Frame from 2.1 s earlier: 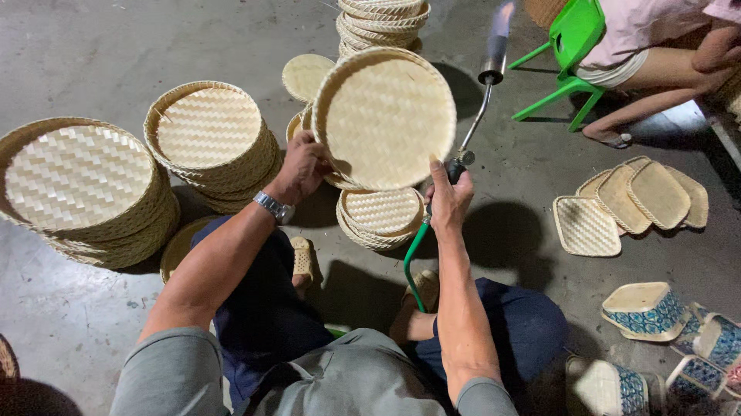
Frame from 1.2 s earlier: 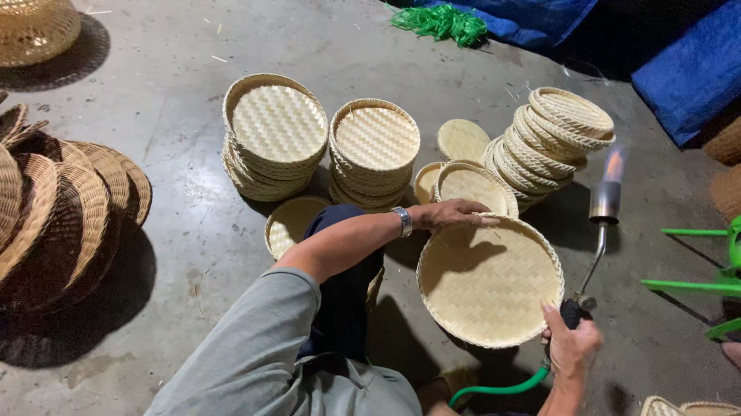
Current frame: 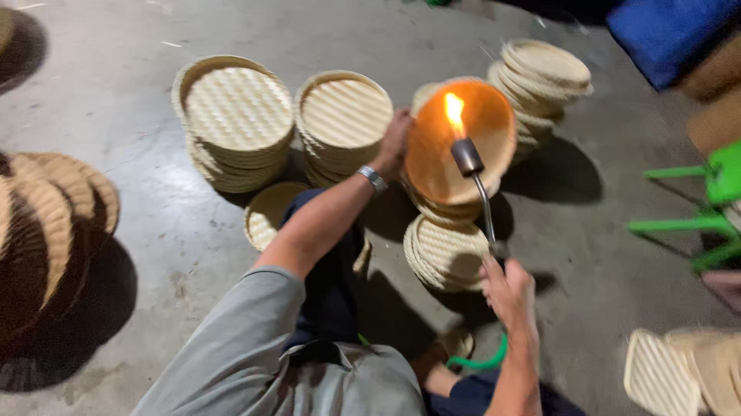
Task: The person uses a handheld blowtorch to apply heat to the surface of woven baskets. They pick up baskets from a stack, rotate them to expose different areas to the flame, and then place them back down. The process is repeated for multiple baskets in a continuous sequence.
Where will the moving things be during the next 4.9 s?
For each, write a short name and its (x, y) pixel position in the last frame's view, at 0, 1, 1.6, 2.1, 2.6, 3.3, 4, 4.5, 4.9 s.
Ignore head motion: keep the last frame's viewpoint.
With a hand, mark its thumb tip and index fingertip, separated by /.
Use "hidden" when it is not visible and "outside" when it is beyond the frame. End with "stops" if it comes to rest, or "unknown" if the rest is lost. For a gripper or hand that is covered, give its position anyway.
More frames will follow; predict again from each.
blowtorch with green hose: (489, 220) (500, 235) (502, 251) (521, 238) (527, 235) (495, 222) (522, 244) (555, 265) (561, 260)
round woven bamboo tray: (461, 142) (449, 120) (450, 120) (451, 125) (450, 148) (459, 175) (437, 204) (432, 220) (458, 183)
left hand: (414, 120)/(419, 115) (395, 110)/(402, 100) (398, 109)/(404, 99) (399, 112)/(405, 104) (407, 121)/(414, 117) (428, 139)/(433, 135) (418, 166)/(432, 158) (425, 211)/(432, 208) (447, 172)/(445, 172)
right hand: (486, 257)/(487, 279) (492, 263)/(495, 277) (500, 283)/(500, 302) (516, 271)/(513, 289) (520, 266)/(516, 284) (498, 257)/(494, 271) (517, 275)/(511, 292) (544, 292)/(534, 308) (548, 284)/(539, 298)

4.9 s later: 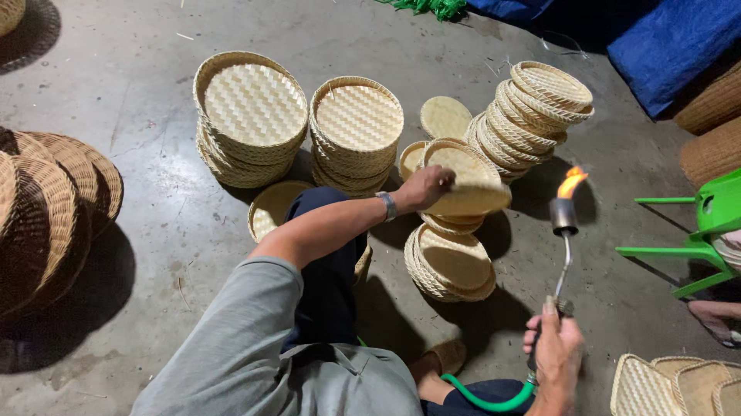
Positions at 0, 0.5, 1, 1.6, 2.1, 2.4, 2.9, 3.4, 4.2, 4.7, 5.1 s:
blowtorch with green hose: (562, 281) (494, 243) (522, 230) (510, 248) (513, 244) (483, 243) (473, 260) (521, 261) (536, 269) (533, 285) (535, 286)
round woven bamboo tray: (465, 196) (461, 180) (461, 168) (466, 167) (474, 169) (475, 158) (452, 123) (456, 126) (459, 133) (464, 155) (456, 171)
left hand: (456, 185)/(453, 184) (438, 145)/(441, 151) (431, 143)/(437, 149) (430, 138)/(434, 148) (431, 135)/(435, 144) (424, 136)/(433, 138) (396, 111)/(409, 105) (392, 113)/(406, 110) (396, 117)/(402, 119) (410, 118)/(413, 127) (419, 125)/(419, 134)
right hand: (547, 304)/(538, 317) (495, 281)/(491, 301) (512, 261)/(505, 281) (498, 281)/(500, 288) (503, 280)/(501, 294) (481, 280)/(481, 276) (474, 296)/(474, 293) (504, 295)/(504, 308) (524, 303)/(522, 324) (530, 315)/(530, 339) (530, 316)/(527, 336)

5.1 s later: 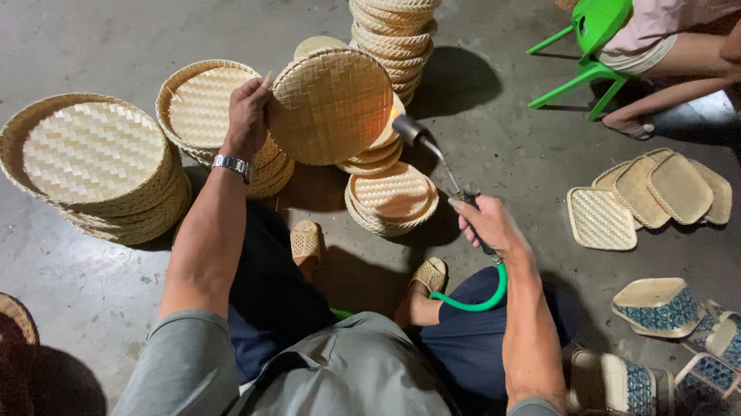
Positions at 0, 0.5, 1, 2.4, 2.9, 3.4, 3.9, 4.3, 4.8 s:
blowtorch with green hose: (449, 174) (435, 160) (402, 164) (475, 160) (481, 160) (497, 151) (493, 160) (494, 160) (474, 160)
round woven bamboo tray: (330, 105) (335, 115) (340, 104) (207, 235) (214, 232) (209, 230) stops
round woven bamboo tray: (382, 126) (382, 126) (382, 126) (382, 126) (382, 126) (382, 126) (360, 118) (352, 121) (354, 115)
left hand: (268, 77)/(274, 86) (286, 84)/(287, 103) (293, 81)/(302, 91) (233, 268)/(210, 253) (214, 258)/(203, 264) (225, 212)/(207, 204) (361, 123)/(349, 110) (352, 123)/(335, 129) (351, 116)/(347, 115)
right hand: (456, 202)/(463, 220) (441, 194)/(447, 213) (419, 199)/(425, 208) (470, 188)/(474, 203) (476, 186)/(481, 204) (482, 189)/(488, 188) (476, 190)/(482, 189) (477, 192)/(481, 191) (463, 189)/(466, 196)

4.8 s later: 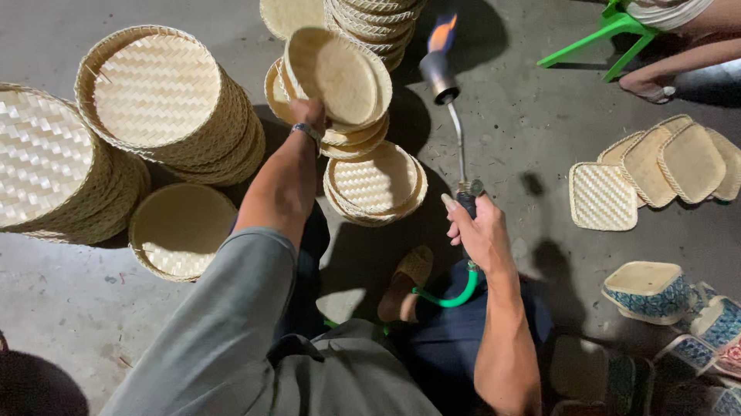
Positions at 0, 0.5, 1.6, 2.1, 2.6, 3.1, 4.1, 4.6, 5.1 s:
blowtorch with green hose: (462, 164) (420, 168) (429, 173) (442, 161) (420, 163) (386, 161) (439, 152) (400, 145) (413, 147)
round woven bamboo tray: (333, 76) (345, 24) (332, 28) (339, 52) (343, 63) (346, 57) (349, 57) (347, 50) (345, 31)
left hand: (322, 92)/(317, 90) (307, 60)/(299, 54) (247, 67)/(257, 52) (252, 75)/(261, 57) (258, 86)/(265, 58) (258, 68)/(267, 55) (260, 69)/(268, 56) (257, 67)/(266, 51) (260, 52)/(263, 40)
right hand: (447, 200)/(450, 205) (417, 204)/(427, 214) (429, 213)/(437, 220) (435, 195)/(442, 202) (420, 199)/(430, 209) (389, 202)/(400, 214) (430, 184)/(437, 203) (394, 184)/(406, 205) (404, 186)/(409, 202)

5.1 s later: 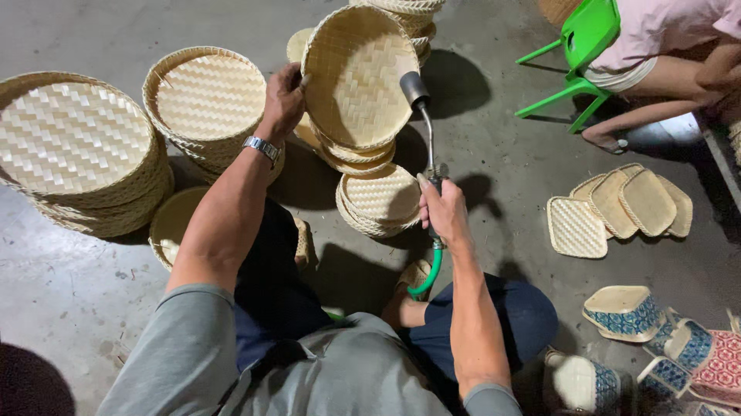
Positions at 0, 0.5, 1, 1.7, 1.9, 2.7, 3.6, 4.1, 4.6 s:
blowtorch with green hose: (431, 150) (387, 138) (484, 139) (510, 141) (486, 151) (404, 182) (417, 173) (424, 167) (425, 176)
round woven bamboo tray: (360, 76) (367, 86) (379, 53) (405, 154) (404, 188) (359, 106) (331, 69) (332, 72) (335, 75)
left hand: (311, 75)/(313, 67) (318, 79)/(321, 74) (316, 82)/(318, 78) (361, 115)/(348, 81) (370, 132)/(372, 109) (305, 77)/(313, 83) (270, 57)/(281, 55) (274, 58)/(283, 58) (279, 60)/(286, 60)
right hand: (423, 181)/(424, 197) (391, 177)/(400, 189) (450, 156)/(451, 164) (468, 167)/(484, 166) (455, 187)/(467, 185) (413, 209)/(415, 231) (420, 205)/(420, 220) (423, 202)/(431, 211) (424, 203)/(436, 217)

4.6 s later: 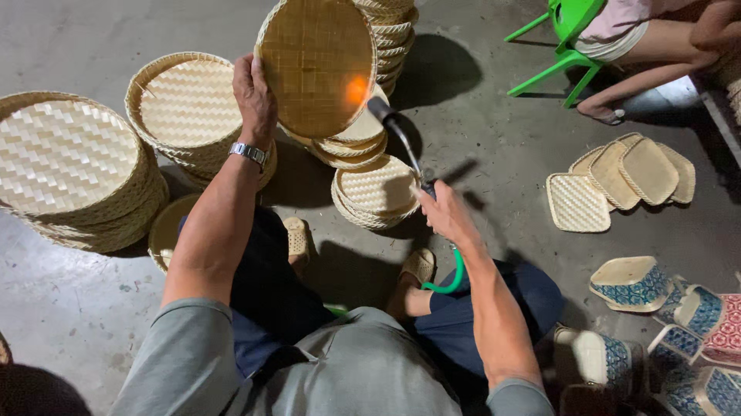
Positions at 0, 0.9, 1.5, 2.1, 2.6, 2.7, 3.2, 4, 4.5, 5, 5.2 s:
blowtorch with green hose: (415, 162) (432, 151) (464, 128) (488, 159) (401, 156) (404, 139) (403, 132) (458, 131) (444, 147) (419, 147) (406, 153)
round woven bamboo tray: (315, 67) (324, 71) (338, 126) (305, 106) (321, 81) (325, 78) (307, 70) (305, 65) (292, 52) stops
left hand: (255, 56)/(264, 56) (262, 58)/(269, 62) (301, 101)/(311, 77) (325, 125)/(326, 114) (283, 63)/(287, 63) (273, 58)/(283, 65) (260, 53)/(268, 62) (220, 49)/(228, 55) (204, 47)/(212, 59) (210, 50)/(219, 56) (213, 46)/(221, 56)
right hand: (415, 190)/(429, 203) (435, 180)/(441, 195) (454, 155)/(456, 166) (475, 186)/(476, 202) (413, 196)/(417, 208) (407, 177)/(416, 197) (415, 168)/(422, 190) (464, 163)/(469, 187) (452, 176)/(460, 205) (436, 181)/(446, 208) (420, 186)/(429, 212)

